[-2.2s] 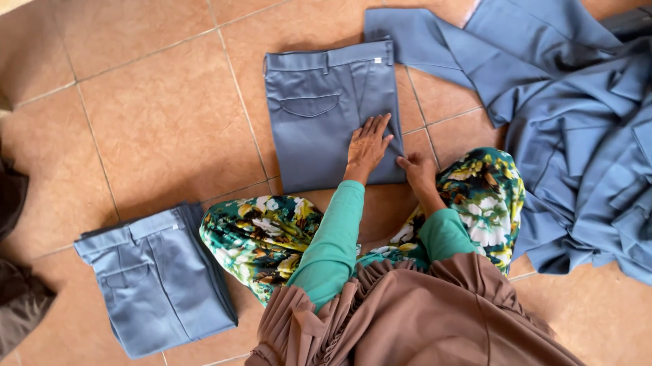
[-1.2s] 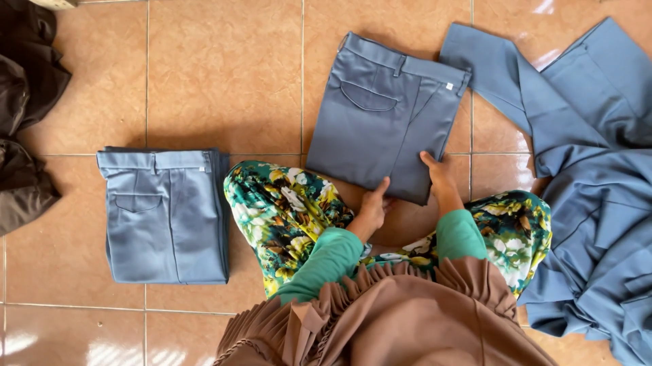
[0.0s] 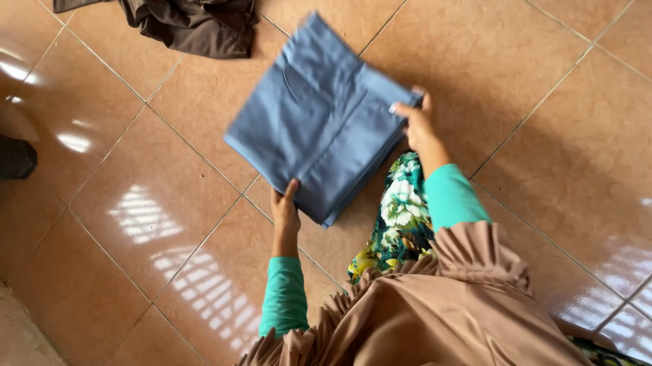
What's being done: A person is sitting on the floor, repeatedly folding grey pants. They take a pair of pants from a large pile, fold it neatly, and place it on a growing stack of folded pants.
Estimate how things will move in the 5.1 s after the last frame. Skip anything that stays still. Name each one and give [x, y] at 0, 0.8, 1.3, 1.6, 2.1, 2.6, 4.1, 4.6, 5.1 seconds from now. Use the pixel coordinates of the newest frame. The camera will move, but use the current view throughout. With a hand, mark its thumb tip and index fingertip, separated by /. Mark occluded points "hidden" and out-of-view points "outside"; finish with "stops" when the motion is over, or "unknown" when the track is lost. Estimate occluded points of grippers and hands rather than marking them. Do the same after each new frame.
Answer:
grey-blue pants: [321, 120] [321, 134] [320, 135] [328, 137] [315, 117] stops
left hand: [296, 177]/[287, 169] [360, 134]/[347, 114] unknown
right hand: [397, 102]/[415, 86] [387, 118]/[394, 92] [386, 131]/[390, 105] [421, 126]/[431, 100] [554, 179]/[586, 162] outside outside outside outside

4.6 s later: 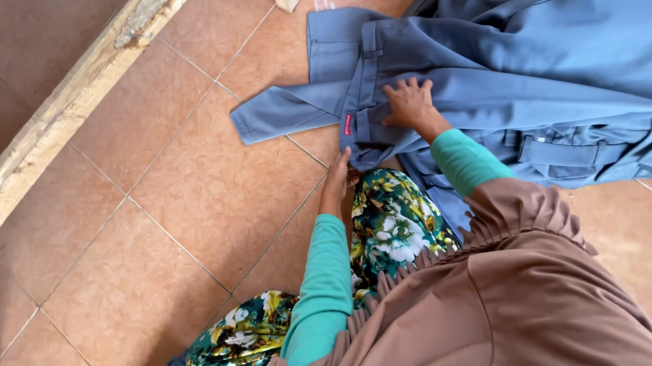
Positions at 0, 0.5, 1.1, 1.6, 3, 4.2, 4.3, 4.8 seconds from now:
grey-blue pants: [499, 86] [485, 84] [473, 125] [407, 135] [275, 196] [208, 262] [211, 253] [201, 266]
left hand: [347, 152]/[354, 152] [359, 148]/[350, 145] [333, 137]/[335, 145] [252, 184]/[256, 193] [196, 278]/[216, 280] [190, 297]/[211, 295] [195, 291]/[214, 290] [205, 277]/[222, 288]
right hand: [380, 120]/[383, 87] [375, 53]/[381, 46] [347, 166]/[349, 153] [324, 193]/[296, 168] [292, 232]/[272, 226] [309, 235]/[294, 227] [312, 224]/[295, 212] [305, 175]/[311, 166]

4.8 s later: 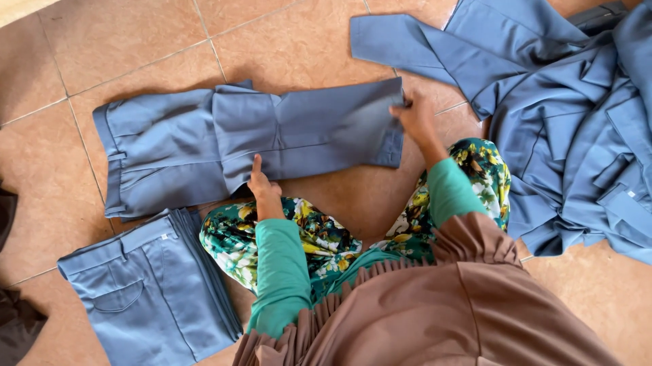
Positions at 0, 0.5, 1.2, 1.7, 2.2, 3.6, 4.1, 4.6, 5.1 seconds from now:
grey-blue pants: [255, 140] [252, 142] [261, 142] [259, 142] [258, 143] [267, 142] [272, 142] [268, 137] [262, 138]
left hand: [257, 151]/[254, 174] [251, 155]/[251, 167] [264, 161]/[265, 175] [257, 169]/[259, 182] [256, 170]/[258, 181] [282, 124]/[285, 123] [271, 96]/[270, 96] [298, 96]/[291, 81] [319, 109]/[304, 91]
right hand: [394, 110]/[404, 105] [385, 147]/[396, 147] [411, 121]/[419, 114] [411, 128]/[415, 124] [389, 114]/[399, 102] [407, 100]/[415, 91] [409, 92]/[420, 93] [410, 99]/[426, 92] [403, 129]/[423, 124]

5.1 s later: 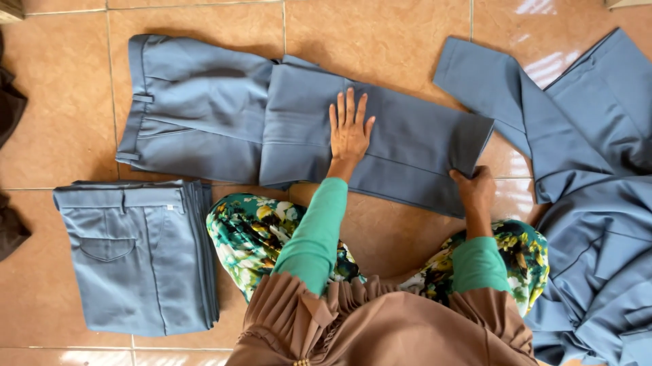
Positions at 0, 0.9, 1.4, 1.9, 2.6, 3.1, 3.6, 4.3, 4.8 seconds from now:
grey-blue pants: [304, 125] [426, 148] [431, 143] [406, 143] [337, 132] [331, 138] [369, 146] [383, 160] [385, 155]
left hand: [376, 119]/[368, 95] [367, 84]/[374, 73] [377, 72]/[375, 69] [454, 197]/[461, 171] [350, 154]/[337, 131] [368, 167]/[357, 144] [383, 216]/[364, 166] [318, 164]/[310, 162] [317, 180]/[304, 159]
right hand: [453, 171]/[475, 172] outside outside [636, 117]/outside [406, 142]/[416, 127] [461, 167]/[475, 153] [504, 187]/[509, 158] [366, 180]/[378, 154] [427, 189]/[437, 168]

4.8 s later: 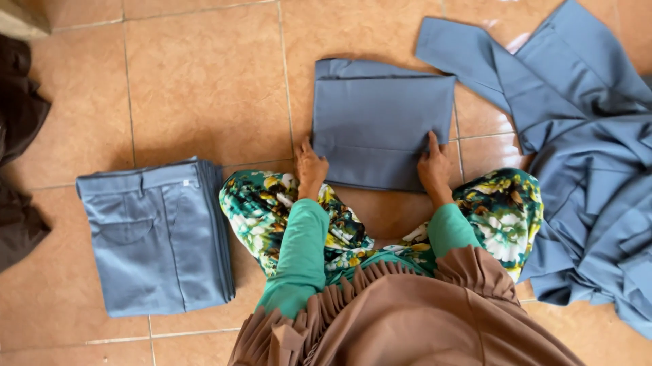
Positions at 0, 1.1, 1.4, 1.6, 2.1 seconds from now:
grey-blue pants: [382, 126] [355, 99] [367, 110] [363, 111] [305, 131]
left hand: [321, 157]/[308, 137] [380, 95]/[384, 93] [381, 166]/[359, 189] [358, 153]/[342, 162] [262, 170]/[257, 158]
right hand: [424, 154]/[432, 133] [374, 163]/[374, 157] [382, 160]/[380, 161] [381, 157]/[378, 156] [368, 73]/[375, 69]

